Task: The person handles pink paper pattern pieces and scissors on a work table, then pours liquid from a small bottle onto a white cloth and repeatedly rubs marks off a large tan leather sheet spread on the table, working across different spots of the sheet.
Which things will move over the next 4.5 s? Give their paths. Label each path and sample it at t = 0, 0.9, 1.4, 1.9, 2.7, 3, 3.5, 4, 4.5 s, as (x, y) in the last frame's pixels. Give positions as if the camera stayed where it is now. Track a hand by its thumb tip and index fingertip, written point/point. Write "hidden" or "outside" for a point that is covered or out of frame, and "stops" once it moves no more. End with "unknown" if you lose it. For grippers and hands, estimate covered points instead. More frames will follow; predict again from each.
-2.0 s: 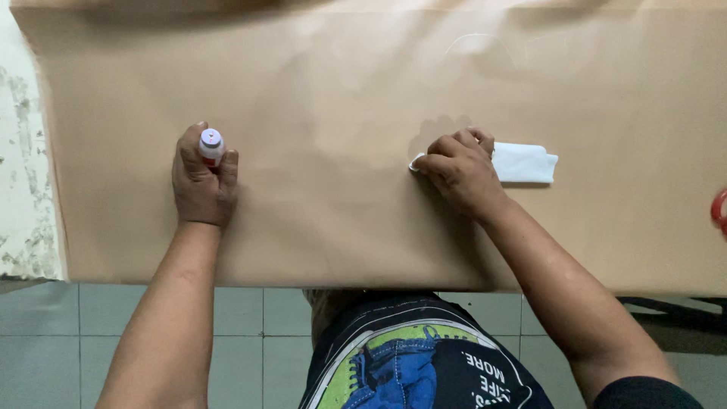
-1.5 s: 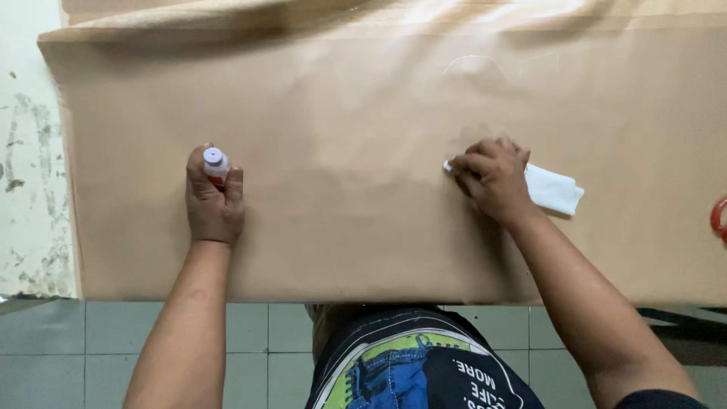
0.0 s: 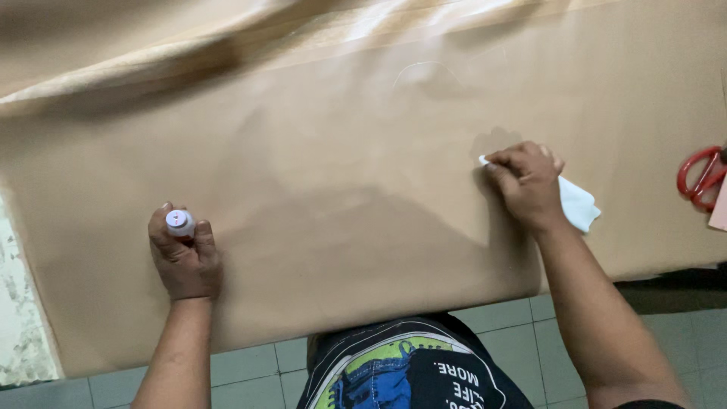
small bottle with red label: (181, 225) (178, 228) (179, 232) (184, 237) (192, 238) (192, 239) (196, 236) (203, 233) (210, 225)
white cloth: (574, 203) (586, 227) (577, 199) (552, 127) (543, 147) (503, 126) (505, 115) (447, 110) (413, 112)
left hand: (204, 218)/(165, 204) (201, 223)/(165, 211) (202, 228)/(166, 217) (208, 233)/(171, 220) (214, 235)/(177, 221) (214, 234)/(178, 221) (219, 233)/(182, 219) (225, 229)/(187, 216) (232, 222)/(194, 208)
right hand: (488, 167)/(488, 164) (504, 182)/(504, 177) (487, 146)/(487, 143) (464, 71)/(464, 70) (456, 76)/(457, 76) (413, 78)/(414, 74) (408, 100)/(406, 94) (357, 111)/(358, 106) (312, 103)/(311, 100)

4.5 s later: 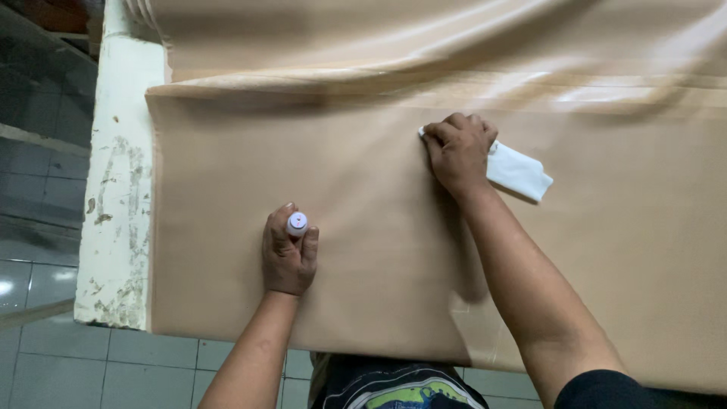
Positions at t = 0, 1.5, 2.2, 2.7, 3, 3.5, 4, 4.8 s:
small bottle with red label: (296, 225) (286, 245) (290, 258) (290, 261) (295, 260) (292, 249) (445, 368) (557, 400)
white cloth: (513, 170) (455, 298) (484, 277) (447, 265) (444, 258) (496, 342) (484, 351) (580, 371)
left hand: (314, 227)/(289, 206) (302, 256)/(291, 228) (304, 269)/(293, 240) (305, 272)/(293, 242) (308, 270)/(296, 242) (306, 262)/(298, 232) (445, 385)/(472, 351) outside/(581, 390)
right hand: (418, 139)/(417, 136) (394, 229)/(398, 225) (410, 211)/(411, 207) (381, 214)/(383, 209) (381, 198)/(382, 194) (544, 309)/(541, 302) (504, 364)/(503, 354) (591, 375)/(585, 368)

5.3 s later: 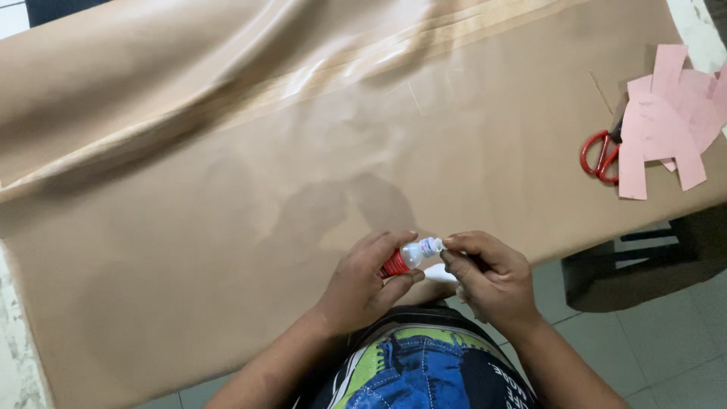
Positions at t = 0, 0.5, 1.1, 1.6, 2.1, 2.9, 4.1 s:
small bottle with red label: (409, 256) (417, 240) (439, 227) (443, 223) (382, 211) (314, 235) (324, 237)
white cloth: (443, 270) (434, 268) (445, 269) (448, 267) (493, 226) (511, 182) (492, 151)
left hand: (417, 276)/(412, 236) (405, 251)/(414, 219) (422, 238)/(433, 215) (429, 233)/(437, 213) (393, 224)/(375, 198) (336, 235)/(306, 223) (345, 238)/(315, 225)
right hand: (451, 259)/(447, 246) (441, 243)/(431, 232) (445, 239)/(433, 227) (446, 236)/(435, 227) (497, 196)/(491, 188) (469, 121)/(470, 119) (439, 94)/(439, 93)

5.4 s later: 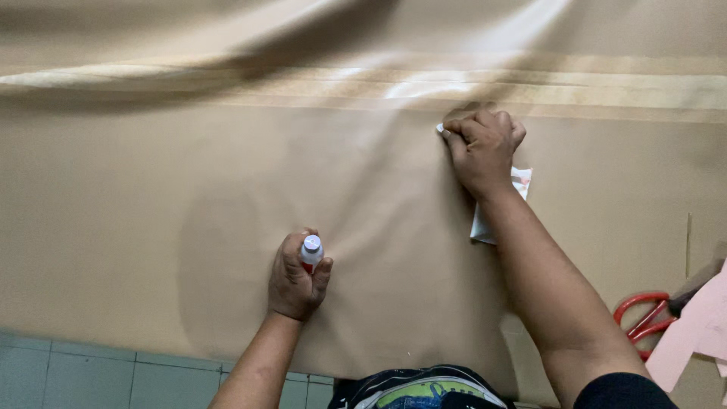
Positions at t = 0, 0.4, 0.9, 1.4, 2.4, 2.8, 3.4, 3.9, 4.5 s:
white cloth: (486, 222) (477, 208) (513, 213) (541, 239) (579, 257) (548, 258) (486, 219) (481, 213) (557, 224)
right hand: (432, 139)/(434, 136) (419, 128)/(418, 125) (431, 195)/(425, 190) (456, 252)/(440, 246) (496, 265)/(485, 257) (458, 265)/(446, 260) (385, 203)/(381, 200) (376, 194)/(375, 192) (451, 198)/(446, 196)

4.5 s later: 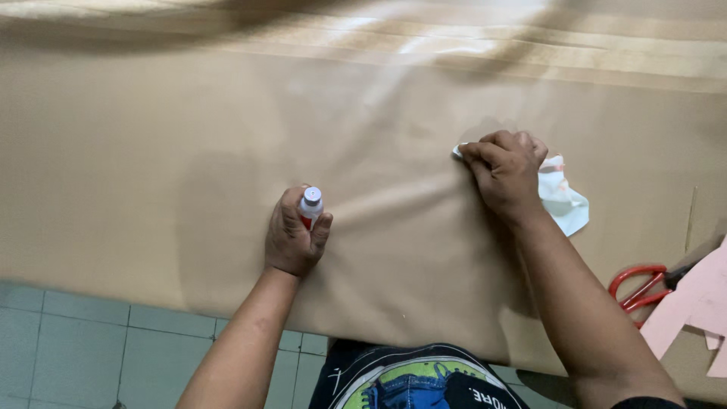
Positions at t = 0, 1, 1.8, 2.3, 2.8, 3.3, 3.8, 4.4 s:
small bottle with red label: (310, 206) (312, 199) (289, 191) (279, 197) (281, 200) (280, 199) (339, 206) (352, 202)
white cloth: (561, 197) (546, 191) (595, 298) (581, 323) (554, 300) (555, 308) (550, 275) (534, 316)
left hand: (331, 214)/(304, 190) (332, 208)/(305, 183) (311, 198)/(286, 173) (304, 207)/(275, 182) (306, 209)/(277, 186) (302, 208)/(276, 186) (360, 218)/(336, 193) (377, 212)/(350, 188)
right hand: (455, 167)/(450, 165) (455, 180)/(454, 173) (531, 234)/(535, 228) (529, 248)/(526, 244) (512, 216)/(512, 211) (533, 214)/(535, 211) (589, 204)/(592, 204) (558, 247)/(562, 245)

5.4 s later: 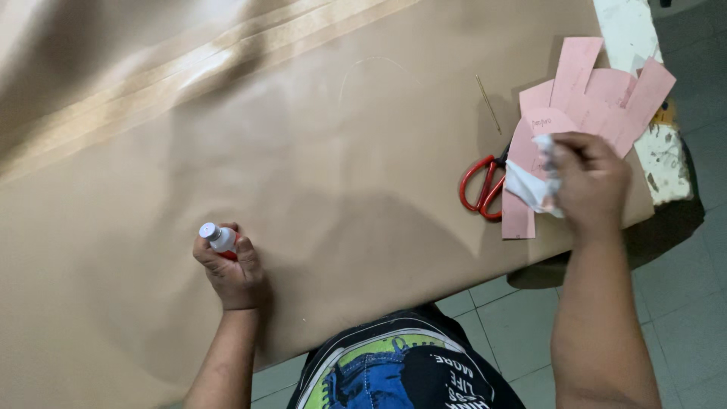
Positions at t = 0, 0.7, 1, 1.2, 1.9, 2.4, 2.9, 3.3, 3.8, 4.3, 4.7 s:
small bottle with red label: (220, 240) (223, 232) (224, 233) (227, 234) (233, 246) (233, 249) (235, 252) (235, 252) (307, 218) (325, 205) (329, 205)
white cloth: (536, 182) (554, 178) (550, 172) (548, 173) (548, 173) (518, 153) (518, 144) (515, 135) (382, 196) (376, 225) (375, 230)
left hand: (246, 239)/(212, 230) (249, 229)/(217, 225) (251, 230)/(218, 224) (251, 231)/(219, 225) (258, 242)/(223, 234) (257, 247)/(224, 240) (260, 248)/(226, 243) (259, 249)/(226, 243) (314, 233)/(292, 204) (317, 220)/(333, 192) (322, 218)/(325, 193)
right hand: (560, 148)/(560, 139) (475, 154)/(476, 154) (470, 152)/(472, 154) (468, 153)/(469, 155) (467, 148)/(470, 145) (436, 150)/(439, 147) (441, 123)/(445, 123) (435, 108)/(441, 107) (385, 185)/(376, 179) (365, 209)/(356, 198) (371, 204)/(361, 199)

